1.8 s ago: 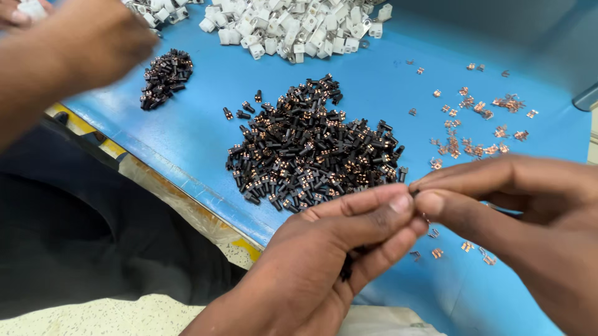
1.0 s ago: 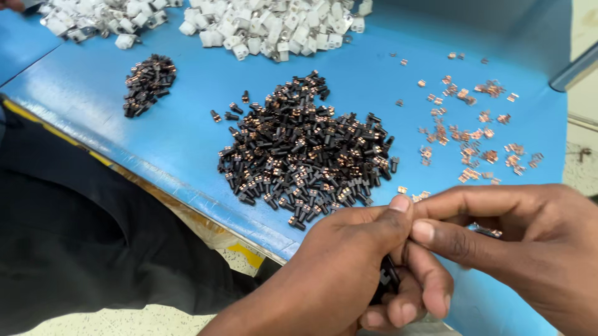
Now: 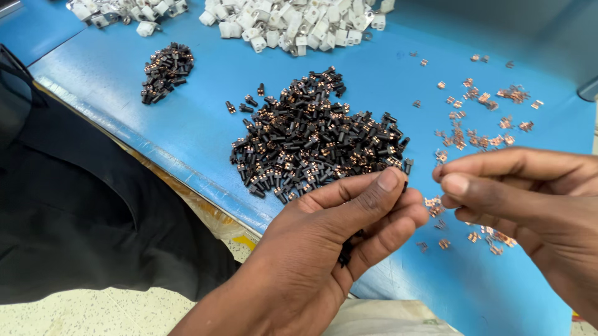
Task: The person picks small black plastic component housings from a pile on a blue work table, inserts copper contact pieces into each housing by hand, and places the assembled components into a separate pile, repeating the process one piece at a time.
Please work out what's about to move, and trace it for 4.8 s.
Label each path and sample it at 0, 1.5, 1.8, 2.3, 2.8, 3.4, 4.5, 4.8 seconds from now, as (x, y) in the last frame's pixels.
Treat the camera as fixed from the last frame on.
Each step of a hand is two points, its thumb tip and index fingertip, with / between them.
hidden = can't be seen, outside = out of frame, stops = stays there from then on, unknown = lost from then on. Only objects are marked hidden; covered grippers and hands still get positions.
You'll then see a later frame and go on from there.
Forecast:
handful of black plastic housings: (347, 250) (345, 222) (360, 251) (351, 253) (342, 255) (342, 246) (340, 243) (320, 240)
black plastic housing: hidden hidden (383, 226) (371, 222) (390, 213) (394, 195) (401, 190) (353, 193)
left hand: (386, 176)/(409, 186) (345, 175)/(379, 176) (368, 202)/(400, 210) (359, 198)/(368, 228) (371, 200)/(388, 207) (371, 181)/(386, 198) (375, 175)/(399, 188) (336, 177)/(359, 189)
right hand: (462, 185)/(458, 167) (380, 211)/(367, 183) (398, 242)/(397, 221) (429, 203)/(435, 188) (436, 203)/(439, 193) (448, 186)/(448, 177) (421, 174)/(406, 172) (372, 184)/(370, 177)

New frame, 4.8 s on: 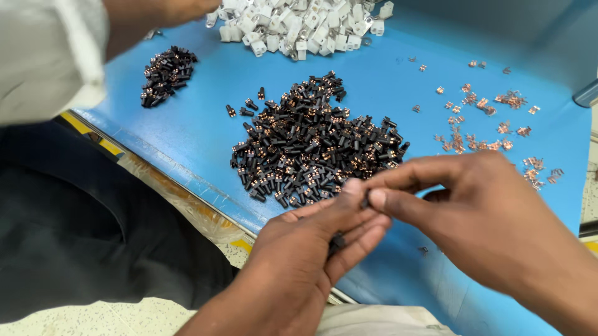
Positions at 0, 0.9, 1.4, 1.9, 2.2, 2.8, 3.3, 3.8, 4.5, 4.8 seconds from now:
handful of black plastic housings: (336, 244) (341, 241) (370, 246) (369, 247) (340, 247) (334, 256) (339, 253) (346, 251) (341, 251) (335, 251)
black plastic housing: hidden hidden hidden hidden hidden hidden (385, 205) (399, 196) (401, 199) (388, 169)
copper contact piece: hidden hidden hidden hidden hidden hidden hidden (424, 201) (403, 198) hidden
left hand: (352, 185)/(372, 196) (350, 174)/(371, 195) (389, 194)/(407, 197) (389, 197)/(401, 200) (353, 204)/(360, 210) (359, 199)/(368, 216) (370, 202)/(383, 210) (379, 199)/(397, 198) (374, 197)/(392, 201) (359, 198)/(373, 203)
right hand: (384, 191)/(380, 184) (413, 192)/(415, 186) (461, 169)/(433, 176) (438, 179)/(408, 192) (377, 193)/(377, 185) (450, 196)/(456, 188) (420, 242)/(424, 230) (432, 201)/(424, 199) (414, 194)/(397, 182) (390, 219)/(372, 177)

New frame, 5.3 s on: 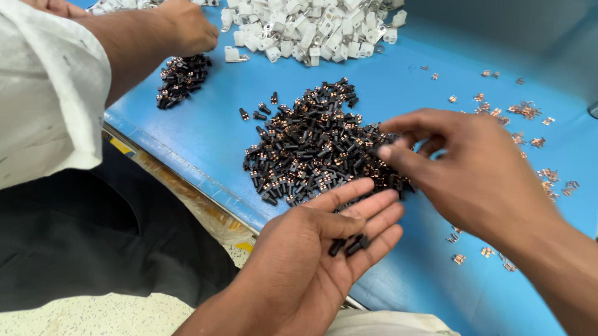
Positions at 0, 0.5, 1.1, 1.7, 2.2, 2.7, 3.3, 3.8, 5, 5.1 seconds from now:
handful of black plastic housings: (349, 245) (360, 275) (356, 259) (350, 259) (335, 249) hidden hidden hidden hidden hidden
black plastic housing: hidden hidden hidden hidden hidden hidden (417, 240) (416, 211) hidden hidden
left hand: (355, 215)/(375, 178) (398, 224)/(410, 236) (390, 206)/(402, 211) (390, 209)/(406, 212) (335, 188)/(358, 189) (384, 218)/(399, 236) (400, 233)/(399, 240) (393, 221)/(407, 218) (378, 226)/(390, 221) (375, 229)/(385, 225)
right hand: (383, 156)/(385, 141) (422, 246)/(414, 219) (448, 208)/(453, 201) (425, 217)/(417, 193) (330, 147)/(328, 132) (407, 268)/(398, 242) (448, 237)/(459, 237) (467, 203)/(434, 210) (434, 248)/(408, 207) (421, 252)/(400, 217)

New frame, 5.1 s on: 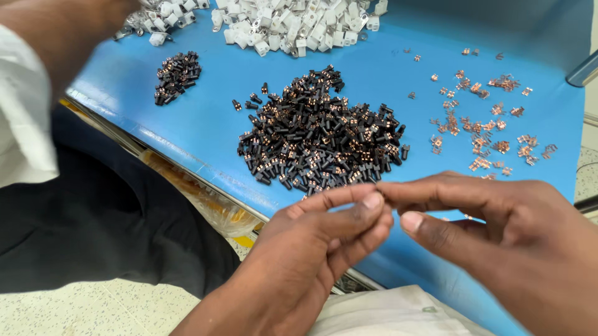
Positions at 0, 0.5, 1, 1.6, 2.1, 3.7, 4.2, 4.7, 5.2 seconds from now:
black plastic housing: hidden hidden hidden (432, 195) (428, 229) hidden hidden hidden hidden
left hand: (366, 198)/(376, 196) (310, 189)/(311, 179) (383, 206)/(385, 215) (414, 203)/(422, 197) (406, 229)/(413, 220) (274, 5)/outside outside/(243, 2) (197, 46)/(218, 55) (433, 134)/(444, 134)
right hand: (410, 217)/(390, 187) (493, 220)/(493, 211) (447, 225)/(445, 214) (468, 189)/(450, 196) (447, 211)/(434, 224) (401, 271)/(394, 269) (407, 266)/(392, 263) (411, 266)/(396, 263) (501, 203)/(486, 197)

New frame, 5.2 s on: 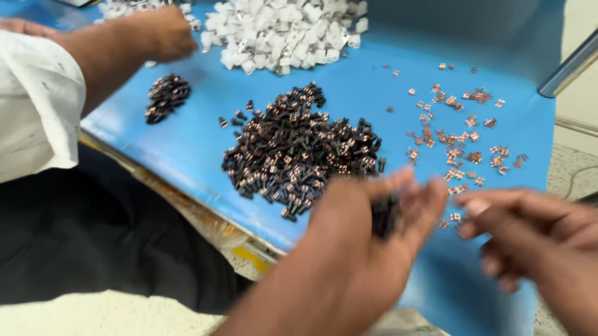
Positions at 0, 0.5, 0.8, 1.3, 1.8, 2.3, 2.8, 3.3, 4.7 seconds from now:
handful of black plastic housings: (385, 215) (414, 289) (409, 301) (338, 261) (320, 247) (337, 248) (346, 247) (344, 239) (327, 245)
black plastic housing: hidden hidden (429, 266) (387, 216) (362, 205) (394, 199) (415, 179) (399, 166) (401, 168)
copper contact piece: hidden hidden hidden hidden hidden hidden (421, 170) (403, 158) (403, 160)
left hand: (399, 151)/(411, 151) (411, 241)/(442, 236) (415, 247)/(449, 236) (366, 206)/(382, 216) (349, 194)/(365, 201) (373, 193)/(390, 194) (389, 171)/(408, 184) (379, 163)/(401, 166) (378, 167)/(392, 171)
right hand: (477, 212)/(465, 206) (451, 260)/(442, 240) (461, 268)/(449, 250) (444, 216)/(457, 205) (445, 213)/(450, 192) (457, 212)/(457, 204) (447, 184)/(438, 166) (426, 171)/(421, 152) (429, 167)/(423, 144)

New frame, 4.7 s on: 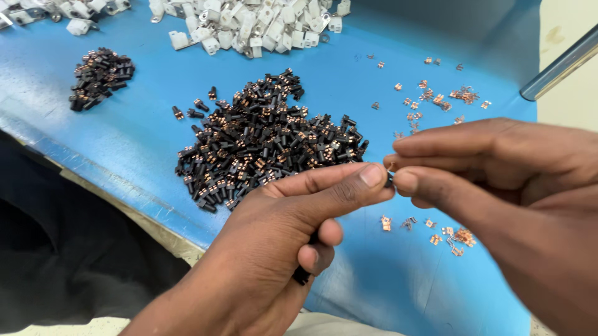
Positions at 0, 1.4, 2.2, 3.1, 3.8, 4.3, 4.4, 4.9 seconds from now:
handful of black plastic housings: (304, 269) (268, 279) (303, 245) (296, 275) (300, 271) (313, 263) (312, 263) (323, 270)
black plastic housing: (389, 177) (326, 165) hidden hidden hidden hidden hidden hidden
black plastic housing: hidden hidden hidden (345, 234) (355, 213) (375, 208) (375, 208) (398, 213)
copper contact piece: hidden hidden hidden (385, 224) (395, 212) (407, 197) (407, 198) (409, 208)
left hand: (365, 178)/(377, 180) (291, 175)/(312, 182) (305, 200)/(334, 189) (323, 225)/(334, 239) (330, 218)/(349, 220) (348, 216)/(365, 211) (348, 217)/(364, 209) (365, 226)/(382, 211)
right hand: (420, 177)/(413, 150) (354, 168)/(356, 155) (339, 270)/(334, 257) (389, 234)/(399, 217) (403, 224)/(408, 216) (433, 195)/(422, 192) (435, 194)/(421, 191) (430, 191)/(413, 209)

